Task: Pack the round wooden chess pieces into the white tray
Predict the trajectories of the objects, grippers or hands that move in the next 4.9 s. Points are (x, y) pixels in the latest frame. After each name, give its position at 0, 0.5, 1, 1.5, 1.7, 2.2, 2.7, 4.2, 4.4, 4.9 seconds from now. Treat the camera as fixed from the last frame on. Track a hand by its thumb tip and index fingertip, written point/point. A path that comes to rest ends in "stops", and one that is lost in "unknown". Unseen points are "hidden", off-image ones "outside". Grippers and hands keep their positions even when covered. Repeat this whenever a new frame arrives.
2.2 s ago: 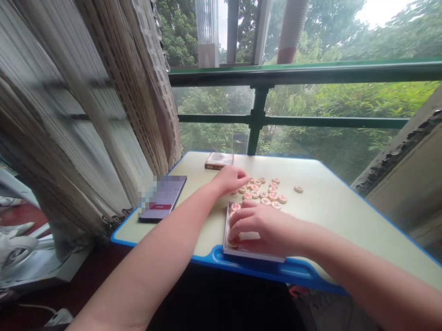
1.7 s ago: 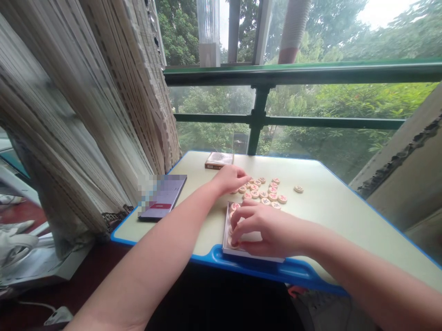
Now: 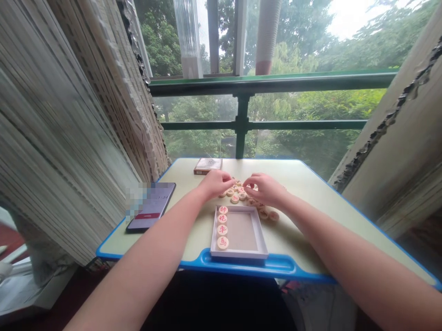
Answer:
round wooden chess piece with red advisor character: (235, 200) (235, 200) (235, 200) (234, 215) stops
right hand: (245, 188)/(243, 189) (243, 191)/(240, 191) (236, 201)/(235, 197) (237, 218)/(236, 213) (234, 218)/(235, 217) (235, 216)/(234, 216) (235, 215)/(233, 214) (246, 188)/(248, 187) (246, 188)/(250, 190) (246, 187)/(248, 186)

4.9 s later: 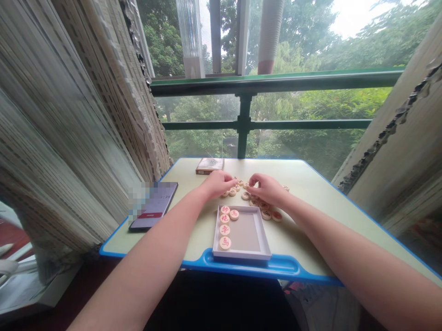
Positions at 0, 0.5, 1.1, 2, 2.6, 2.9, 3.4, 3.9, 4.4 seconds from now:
round wooden chess piece with red advisor character: hidden (236, 191) (234, 192) (234, 211) stops
right hand: (248, 187)/(251, 187) (242, 195)/(239, 194) (237, 194)/(233, 191) (235, 217)/(233, 208) (236, 218)/(234, 210) (237, 220)/(233, 208) (255, 185)/(254, 187) (273, 195)/(266, 190) (256, 191)/(260, 194)

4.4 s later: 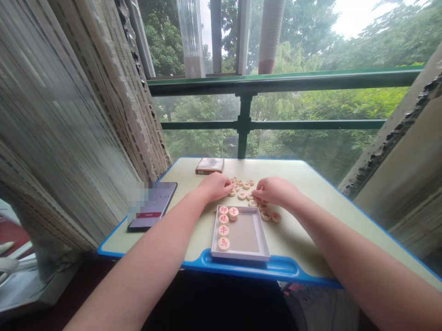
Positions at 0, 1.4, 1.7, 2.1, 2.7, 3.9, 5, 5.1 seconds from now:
round wooden chess piece with red soldier character: (256, 196) (246, 220) (246, 223) (244, 229) (235, 228) (233, 223) stops
left hand: (234, 186)/(226, 193) (236, 203)/(239, 204) (236, 203)/(242, 204) (241, 202)/(240, 205) stops
right hand: (255, 191)/(259, 194) (250, 227)/(247, 218) (253, 229)/(248, 223) (252, 233)/(250, 229) (240, 231)/(251, 228) (236, 226)/(250, 230) (243, 224)/(254, 228) (245, 215)/(253, 221)

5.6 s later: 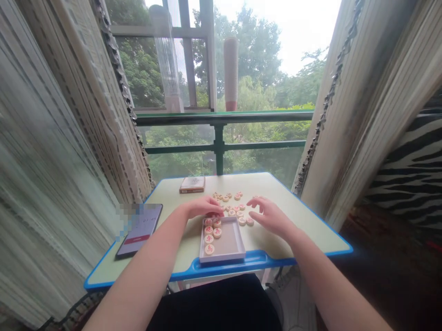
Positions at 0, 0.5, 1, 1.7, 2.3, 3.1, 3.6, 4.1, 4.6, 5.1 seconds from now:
round wooden chess piece with red soldier character: hidden (250, 218) (222, 208) (225, 212) (218, 231) (216, 231) (216, 231) (218, 234) (219, 241) (217, 248)
right hand: (253, 213)/(247, 207) (251, 219)/(249, 215) (220, 212)/(221, 209) (230, 212)/(223, 210) (219, 234)/(218, 231) (224, 234)/(219, 235) (222, 233)/(221, 236) (224, 238)/(224, 238) (224, 233)/(220, 239) (226, 237)/(229, 239)

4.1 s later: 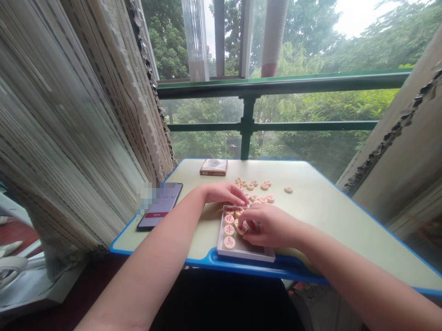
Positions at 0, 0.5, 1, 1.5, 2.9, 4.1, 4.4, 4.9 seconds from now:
round wooden chess piece with red soldier character: hidden (238, 224) (243, 230) (246, 234) (243, 232) (239, 233) stops
round wooden chess piece with red soldier character: (242, 228) (242, 237) (240, 246) stops
left hand: (244, 206)/(249, 204) (244, 206)/(249, 205) (243, 206)/(249, 205) (243, 206)/(249, 205) (243, 207)/(249, 205) (243, 207)/(249, 205) (243, 207)/(249, 205) (250, 195)/(250, 196)
right hand: (247, 234)/(247, 234) (248, 227)/(243, 233) (251, 233)/(254, 235) (250, 247)/(246, 239) (245, 237)/(244, 232) (243, 236)/(239, 238) (249, 216)/(243, 218) (286, 171)/(286, 160)

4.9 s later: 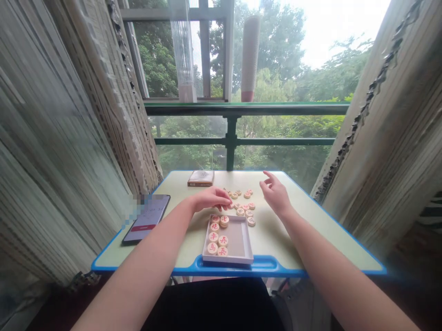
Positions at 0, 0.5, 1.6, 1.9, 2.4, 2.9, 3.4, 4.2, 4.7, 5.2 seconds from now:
round wooden chess piece with red character: hidden (256, 196) (236, 201) (234, 202) (232, 203) (233, 224) (231, 233) (223, 231) stops
left hand: (232, 203)/(233, 204) (228, 199)/(230, 198) (235, 199)/(236, 200) (234, 198)/(234, 199) (233, 200)/(232, 201) (230, 189)/(228, 194) (232, 194)/(227, 197) (232, 197)/(226, 198) (233, 199)/(226, 200) (231, 201)/(223, 205)
right hand: (262, 181)/(263, 171) (257, 196)/(251, 196) (237, 204)/(235, 197) (234, 206)/(236, 199) (234, 207)/(235, 202) (235, 228)/(233, 222) (236, 234)/(235, 233) (229, 232)/(230, 231) (228, 233)/(232, 231) (238, 220)/(232, 220)

